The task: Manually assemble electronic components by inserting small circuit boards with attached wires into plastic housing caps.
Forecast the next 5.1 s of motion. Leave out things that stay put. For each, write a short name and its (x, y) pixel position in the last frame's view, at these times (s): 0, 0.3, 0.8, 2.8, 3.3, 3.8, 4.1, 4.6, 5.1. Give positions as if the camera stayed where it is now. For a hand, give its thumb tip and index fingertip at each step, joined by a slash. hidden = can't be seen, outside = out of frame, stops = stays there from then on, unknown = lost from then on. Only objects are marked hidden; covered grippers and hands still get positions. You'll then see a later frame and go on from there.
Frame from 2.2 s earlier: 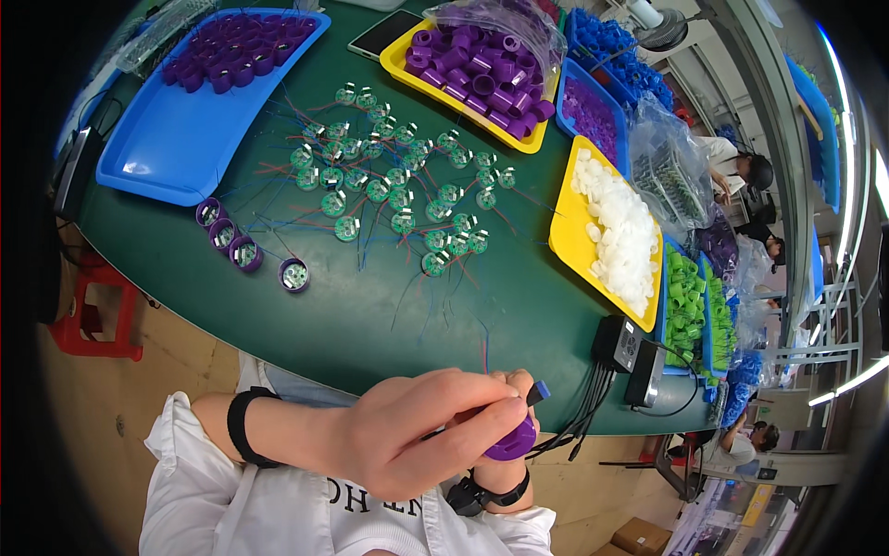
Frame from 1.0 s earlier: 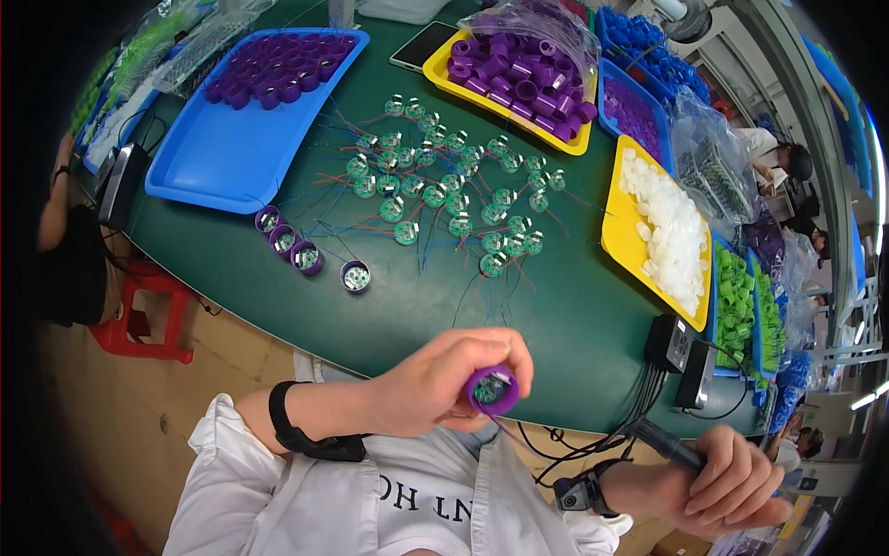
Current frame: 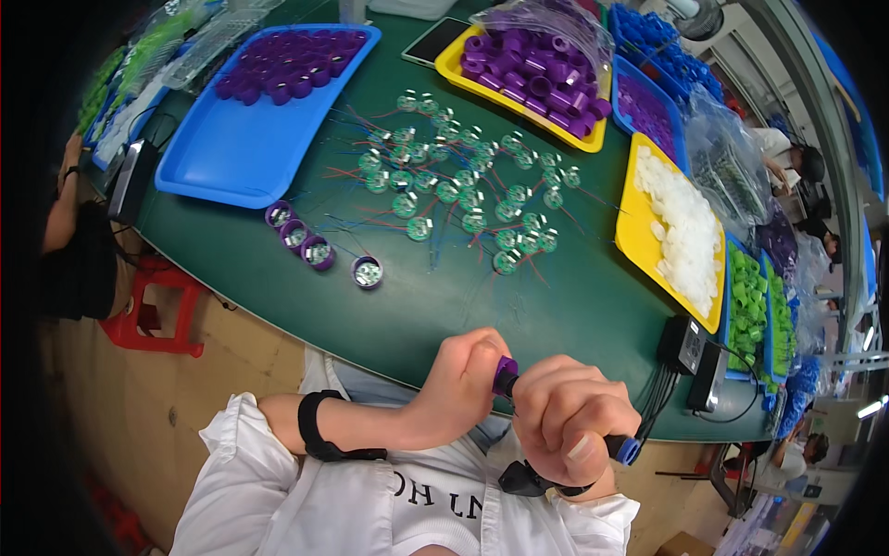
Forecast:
black marker with blue end: (572, 420) (636, 435) (400, 299) (583, 263) (591, 304) (609, 308) (604, 314) (581, 350) (586, 435)
purple plastic cap: (506, 377) (432, 385) (293, 267) (255, 223) stops
purple plastic cap: (367, 272) (367, 272) (365, 273) (306, 217) stops
purple plastic cap: hidden hidden hidden hidden hidden hidden (533, 56) (490, 342) (497, 378)
round green wired circuit board: hidden hidden hidden (544, 242) (551, 281) (562, 290) (556, 294) (550, 332) (535, 400)
left hand: (495, 336)/(505, 369) (437, 395)/(446, 378) (304, 282)/(279, 250) unknown
right hand: (557, 453)/(566, 450) (748, 477)/(691, 480) (375, 316)/(395, 258) (557, 252)/(552, 232) (570, 292)/(568, 282) (579, 311)/(579, 307) (571, 315)/(567, 303) (561, 340)/(567, 337) (547, 418)/(552, 400)

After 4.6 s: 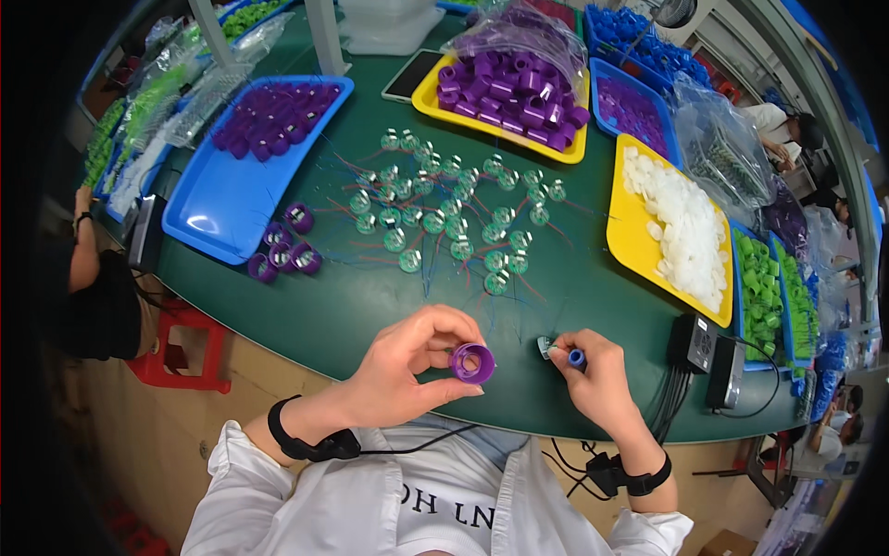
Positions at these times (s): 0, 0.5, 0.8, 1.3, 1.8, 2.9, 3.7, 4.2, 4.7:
black marker with blue end: (578, 361) (574, 445) (555, 454) (540, 427) (558, 405) hidden (671, 485) (522, 473) (517, 409)
purple plastic cap: (472, 363) (482, 395) (484, 397) (485, 400) (504, 425) (531, 419) (465, 417) (478, 425) (477, 384)
round green wired circuit board: (546, 347) (522, 414) (501, 416) hidden hidden hidden (474, 418) hidden hidden
left hand: (475, 390)/(480, 342) (482, 414)/(490, 375) (480, 408)/(498, 388) (496, 422)/(502, 374) (517, 425)/(532, 402) (530, 418)/(534, 392) (472, 383)/(491, 421) (482, 385)/(500, 430) (469, 358)/(477, 383)
right hand: (558, 354)/(563, 350) (533, 431)/(538, 413) (496, 431)/(509, 413) (507, 420)/(511, 402) (560, 420)/(533, 413) (577, 412)/(554, 398) unknown

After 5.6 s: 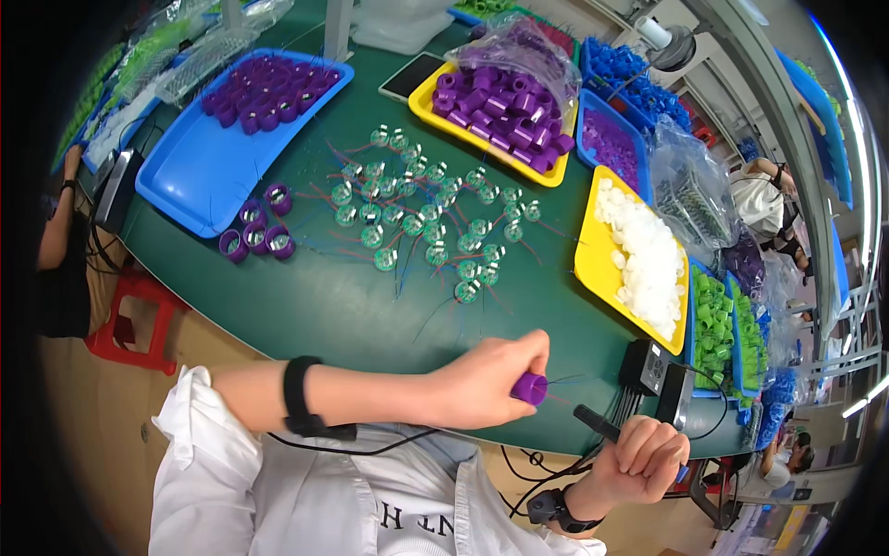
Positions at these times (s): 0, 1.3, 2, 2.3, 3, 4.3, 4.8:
black marker with blue end: (625, 441) (540, 288) (554, 263) (557, 289) (540, 399) (538, 440) (546, 413)
purple plastic cap: (529, 389) hidden (572, 358) stops
purple plastic cap: hidden (466, 274) (356, 347) (368, 367) (448, 395) (479, 397) (506, 427)
round green wired circuit board: hidden hidden (492, 276) (495, 285) (501, 381) hidden hidden
left hand: (535, 413)/(537, 375) (460, 297)/(484, 228) (341, 309)/(388, 329) (341, 340)/(408, 353) (444, 376)/(466, 388) (484, 423)/(494, 371) (514, 437)/(526, 394)
right hand: (674, 449)/(649, 470) (520, 280)/(511, 253) (526, 266)/(506, 253) (529, 288)/(522, 280) (513, 387)/(518, 382) (483, 417)/(498, 404) (537, 416)/(515, 407)

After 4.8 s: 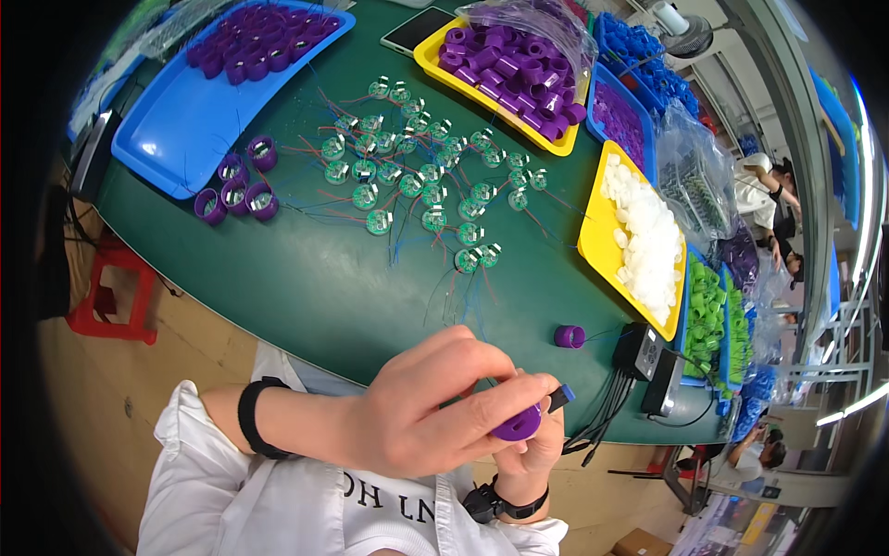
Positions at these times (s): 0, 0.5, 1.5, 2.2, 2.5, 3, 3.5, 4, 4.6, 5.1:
black marker with blue end: (553, 400) (562, 388) hidden (497, 424) (647, 464) (563, 462) (531, 420) (583, 418) (651, 427) (663, 402)
purple plastic cap: (515, 420) (524, 405) (538, 409) (494, 359) (450, 357) (475, 402) (463, 364) (508, 388) (531, 369) (544, 358)
left hand: (520, 427)/(543, 386) (522, 410)/(547, 371) (527, 412)/(544, 378) (501, 377)/(506, 336) (455, 334)/(474, 353) (476, 350)/(484, 405) (457, 325)/(463, 364) (509, 381)/(485, 364) (539, 356)/(563, 317) (515, 72)/(527, 55)
right hand: (544, 404)/(520, 393) (525, 412)/(532, 394) (531, 401)/(522, 405) (538, 372)/(518, 366) (732, 485)/(682, 493) outside/(593, 520) (521, 444)/(529, 446) (673, 426)/(622, 449) (705, 442)/(665, 455) (694, 403)/(662, 426)

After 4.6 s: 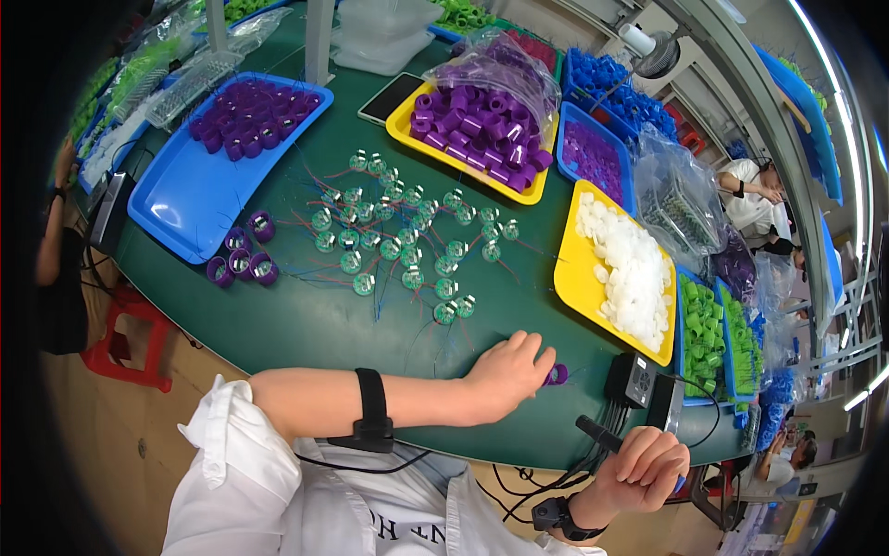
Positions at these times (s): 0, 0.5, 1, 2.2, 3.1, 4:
black marker with blue end: (628, 452) (633, 426) (551, 369) (479, 369) (514, 495) (528, 448)
purple plastic cap: (508, 408) (523, 399) stops
purple plastic cap: hidden hidden (471, 98) (370, 350) (443, 451) (468, 470)
round green wired circuit board: (464, 306) (464, 306) (464, 306) (460, 343) (456, 467) hidden
left hand: (527, 396)/(545, 358) (483, 133)/(492, 114) (477, 106)/(467, 96) (352, 335)/(386, 338) (430, 469)/(438, 452) (466, 460)/(484, 437)
right hand: (684, 461)/(648, 478) (664, 424)/(637, 449) (535, 344)/(540, 360) (483, 357)/(478, 349) (450, 476)/(463, 465) (501, 463)/(479, 453)

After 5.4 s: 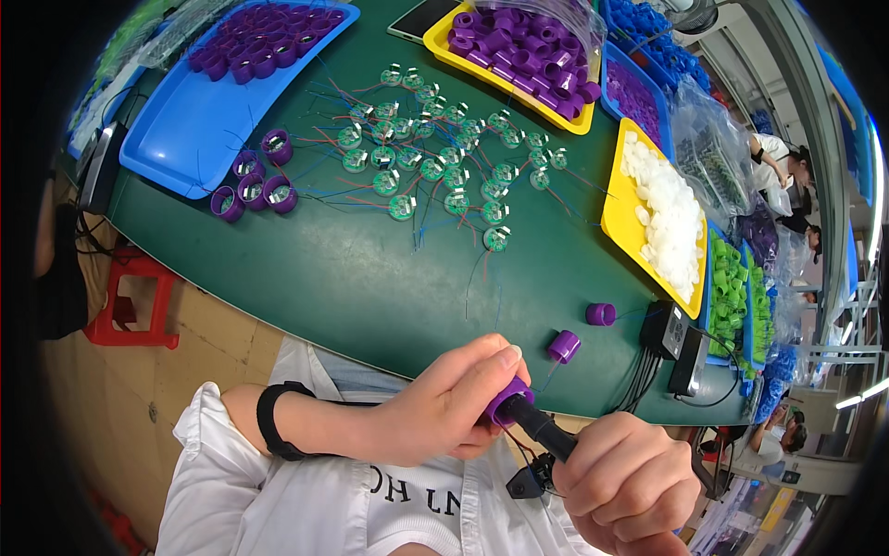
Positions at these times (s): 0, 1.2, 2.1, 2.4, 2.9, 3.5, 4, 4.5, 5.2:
black marker with blue end: (590, 461) (633, 390) (606, 359) (634, 349) (618, 369) (516, 244) (549, 288) (541, 293) (572, 353)
purple plastic cap: (564, 346) (564, 346) (589, 344) (607, 308) stops
purple plastic cap: (508, 402) (523, 375) (594, 306) (607, 292) stops
purple plastic cap: hidden hidden hidden hidden hidden (430, 196) (403, 314) (418, 351) (447, 339)
round green wired circuit board: (496, 238) (496, 238) (496, 238) (496, 238) (496, 238) (497, 249) (508, 277) (522, 280) (535, 313)
left hand: (509, 354)/(520, 395) (515, 371)/(503, 349) (563, 339)/(586, 325) (573, 328)/(613, 286) (529, 70)/(540, 53) (429, 214)/(458, 176) (420, 347)/(434, 295) (428, 378)/(432, 317) (452, 374)/(466, 322)
right hand: outside/(617, 531) (612, 357)/(614, 379) (592, 346)/(596, 335) (620, 331)/(627, 316) (601, 344)/(599, 341) (505, 247)/(518, 242) (529, 273)/(534, 264) (522, 289)/(536, 288) (533, 330)/(546, 326)

